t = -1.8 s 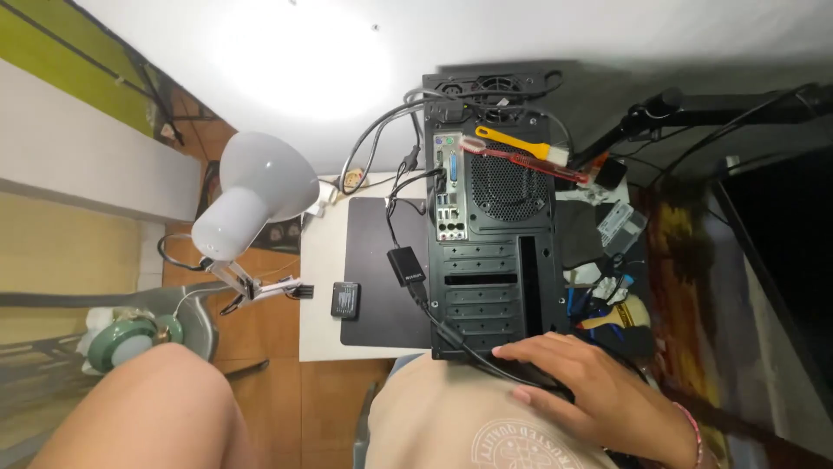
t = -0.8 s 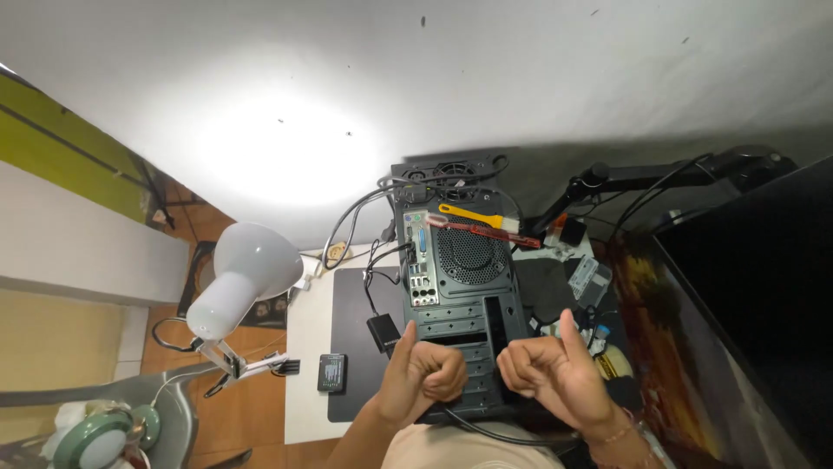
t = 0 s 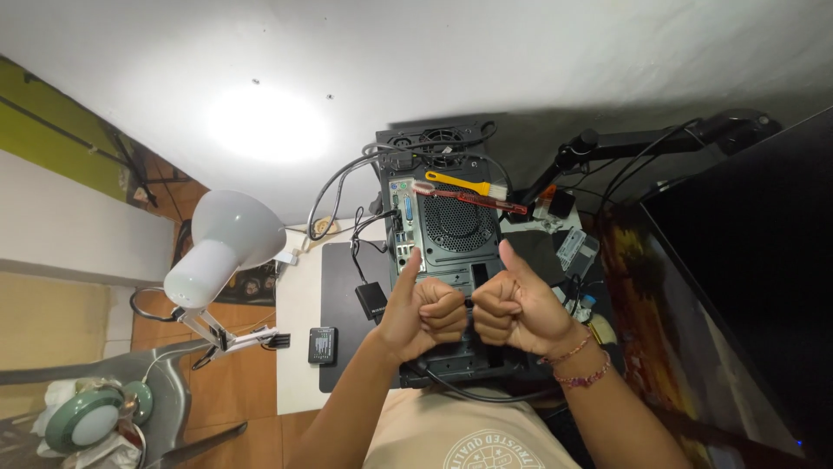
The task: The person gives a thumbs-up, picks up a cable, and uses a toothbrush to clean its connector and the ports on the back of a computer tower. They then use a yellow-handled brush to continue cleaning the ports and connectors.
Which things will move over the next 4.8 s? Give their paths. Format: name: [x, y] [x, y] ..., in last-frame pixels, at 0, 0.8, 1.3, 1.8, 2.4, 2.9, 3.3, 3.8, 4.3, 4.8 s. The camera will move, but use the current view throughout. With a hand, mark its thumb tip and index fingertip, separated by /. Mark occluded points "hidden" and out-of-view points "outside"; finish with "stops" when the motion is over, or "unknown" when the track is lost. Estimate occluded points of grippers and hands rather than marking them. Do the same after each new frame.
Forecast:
black HDMI cable: [479, 399] [509, 407] [550, 326] [553, 288] [457, 236] [535, 322] [511, 316] [465, 323] [412, 323] [467, 362]
left hand: [410, 246]/[419, 307] [466, 290]/[459, 310] [532, 323]/[520, 313] [549, 309]/[549, 296] [438, 288]/[450, 273] [386, 280]/[384, 255] [475, 347]/[478, 320] [402, 340]/[406, 340] [258, 346]/[291, 347] [306, 313]/[323, 325]
right hand: [520, 242]/[523, 308] [572, 410]/[558, 377] [569, 282]/[582, 300] [548, 255]/[556, 262] [548, 277]/[540, 271] [599, 245]/[590, 245] [549, 255]/[551, 245] [542, 264]/[543, 267] [525, 296]/[522, 300] [622, 269]/[587, 277]

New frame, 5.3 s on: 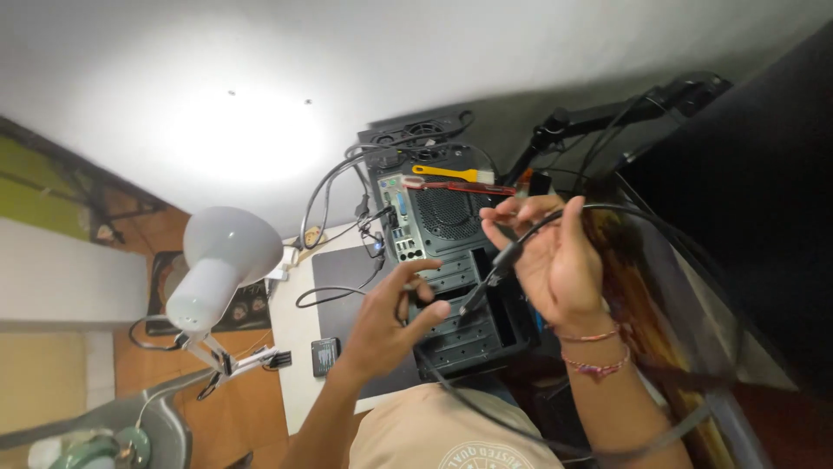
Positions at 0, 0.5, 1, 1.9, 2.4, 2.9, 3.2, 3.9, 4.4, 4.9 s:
black HDMI cable: [501, 423] [548, 378] [527, 324] [417, 279] [393, 289] [377, 300] [367, 315] [381, 333] [391, 333] [374, 327]
black video adapter with short lead: [379, 244] [379, 244] [379, 244] [379, 244] [362, 259] [339, 272] [357, 270] [408, 246] [385, 230] [353, 269]
left hand: [438, 297]/[432, 284] [442, 281]/[442, 278] [474, 266]/[463, 262] [361, 275]/[347, 242] [371, 273]/[359, 252] [351, 286]/[349, 259] [370, 289]/[358, 254] [404, 245]/[409, 241] [368, 228]/[378, 224] [350, 272]/[353, 265]
right hand: [586, 197]/[533, 215] [547, 211]/[517, 198] [603, 208]/[599, 182] [467, 283]/[446, 266] [420, 296]/[412, 273] [391, 279]/[388, 266] [376, 294]/[373, 274] [399, 276]/[412, 284] [388, 296]/[388, 287] [372, 301]/[375, 285]

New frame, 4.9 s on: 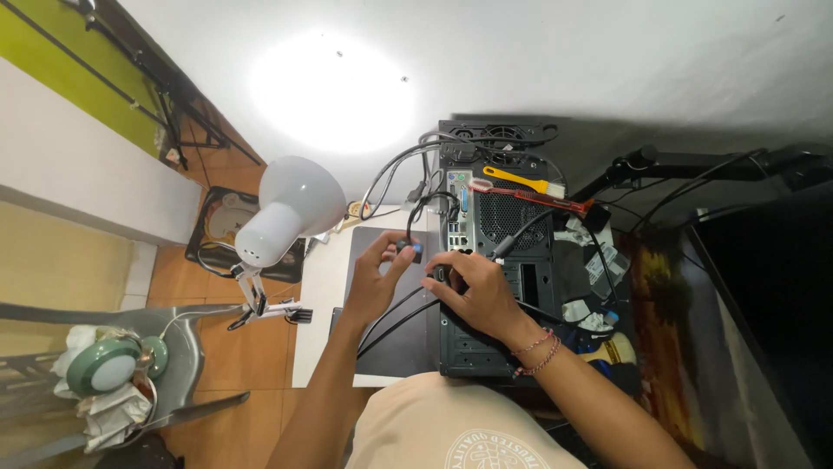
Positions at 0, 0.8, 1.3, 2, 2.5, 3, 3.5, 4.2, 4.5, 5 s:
black HDMI cable: [423, 307] [426, 303] [459, 331] [472, 330] [511, 338] [534, 292] [553, 312] [530, 330] [535, 340] [536, 339]
red toothbrush: [528, 195] [528, 195] [528, 195] [528, 195] [528, 195] [528, 195] [520, 199] [551, 244] [563, 254] [556, 256]
left hand: [411, 250]/[413, 244] [425, 293]/[423, 268] [409, 285]/[411, 275] [393, 280]/[398, 277] [499, 279]/[492, 251] [479, 227]/[494, 225] [496, 241]/[521, 228] [518, 251]/[516, 239] [536, 260]/[536, 252] [539, 261]/[538, 249]
right hand: [427, 283]/[434, 268] [431, 275]/[433, 256] [490, 276]/[476, 245] [486, 271]/[486, 251] [520, 265]/[536, 255] [564, 267]/[577, 256] [540, 212]/[544, 194] [575, 243]/[574, 233] [585, 252]/[590, 248] [577, 244]/[585, 239]

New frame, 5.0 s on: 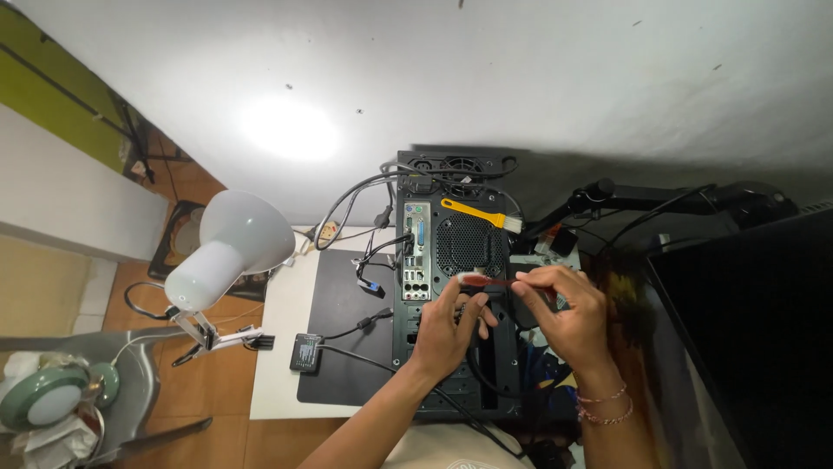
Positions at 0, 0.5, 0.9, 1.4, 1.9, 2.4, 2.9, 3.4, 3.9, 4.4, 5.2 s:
black HDMI cable: [479, 377] [486, 370] [489, 367] [503, 355] [502, 351] [503, 351] [505, 353] [503, 351] [502, 349] [501, 350] [490, 365]
red toothbrush: [512, 284] [518, 280] [521, 276] [523, 280] [522, 289] [516, 292] [515, 289] [510, 285] [514, 275] [519, 266] [517, 274]
left hand: [484, 296]/[485, 282] [489, 294]/[487, 278] [493, 299]/[488, 273] [494, 309]/[487, 253] [499, 309]/[483, 253] [499, 308]/[480, 250] [500, 310]/[484, 257] [500, 309]/[483, 259] [499, 309]/[484, 260] [499, 308]/[487, 261] [491, 296]/[493, 286]

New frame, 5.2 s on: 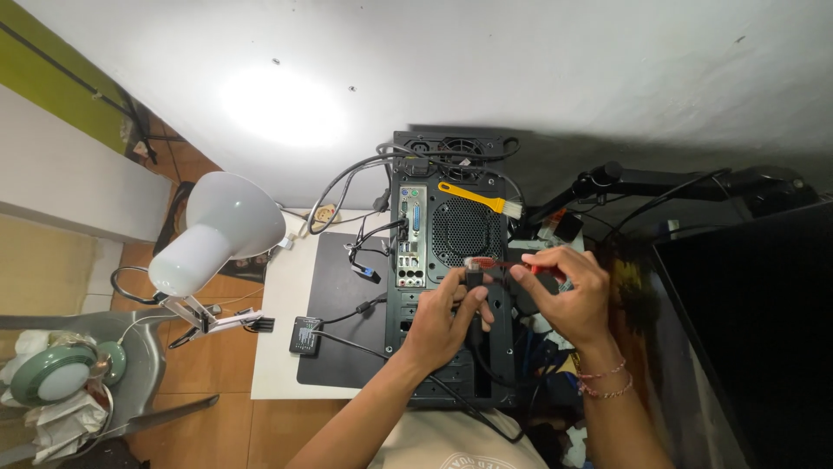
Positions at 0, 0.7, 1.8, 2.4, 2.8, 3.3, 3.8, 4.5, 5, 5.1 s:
red toothbrush: [515, 264] [508, 275] [526, 264] [526, 271] [527, 274] [521, 277] [521, 281] [527, 278] [527, 282] [518, 283]
right hand: [518, 264]/[531, 258] [507, 274]/[521, 265] [521, 274]/[529, 270] [522, 273]/[533, 267] [528, 276]/[540, 269] [523, 280]/[541, 271] [519, 286]/[539, 278] [523, 281]/[537, 280] [520, 282]/[530, 281] [517, 284]/[528, 281]

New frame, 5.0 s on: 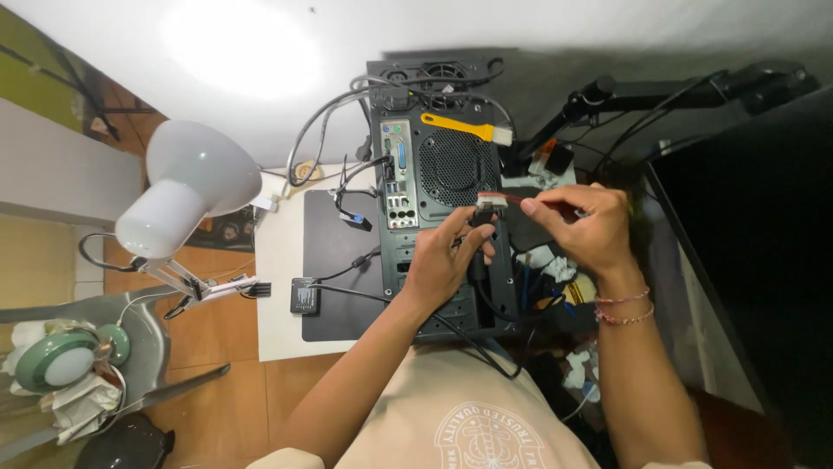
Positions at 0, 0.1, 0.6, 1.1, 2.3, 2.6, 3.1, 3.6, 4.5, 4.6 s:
black HDMI cable: [485, 298] [486, 299] [489, 296] [490, 287] [493, 287] [498, 273] [501, 271] [498, 268] [508, 259] [511, 261]
red toothbrush: [528, 202] [519, 203] [540, 201] [536, 190] [526, 193] [520, 211] [515, 220] [521, 209] [530, 211] [524, 220]
left hand: [491, 229]/[492, 216] [492, 230]/[493, 216] [491, 220]/[491, 214] [482, 218]/[480, 209] [494, 228]/[490, 207] [499, 237]/[490, 189] [505, 238]/[489, 176] [503, 239]/[487, 177] [504, 238]/[486, 170] [507, 238]/[490, 168]
right hand: [521, 203]/[531, 201] [519, 204]/[530, 200] [534, 202]/[539, 198] [534, 199]/[544, 181] [520, 206]/[528, 189] [520, 207]/[527, 189] [519, 218]/[525, 200] [521, 214]/[527, 197] [532, 205]/[532, 197] [526, 210]/[526, 202]

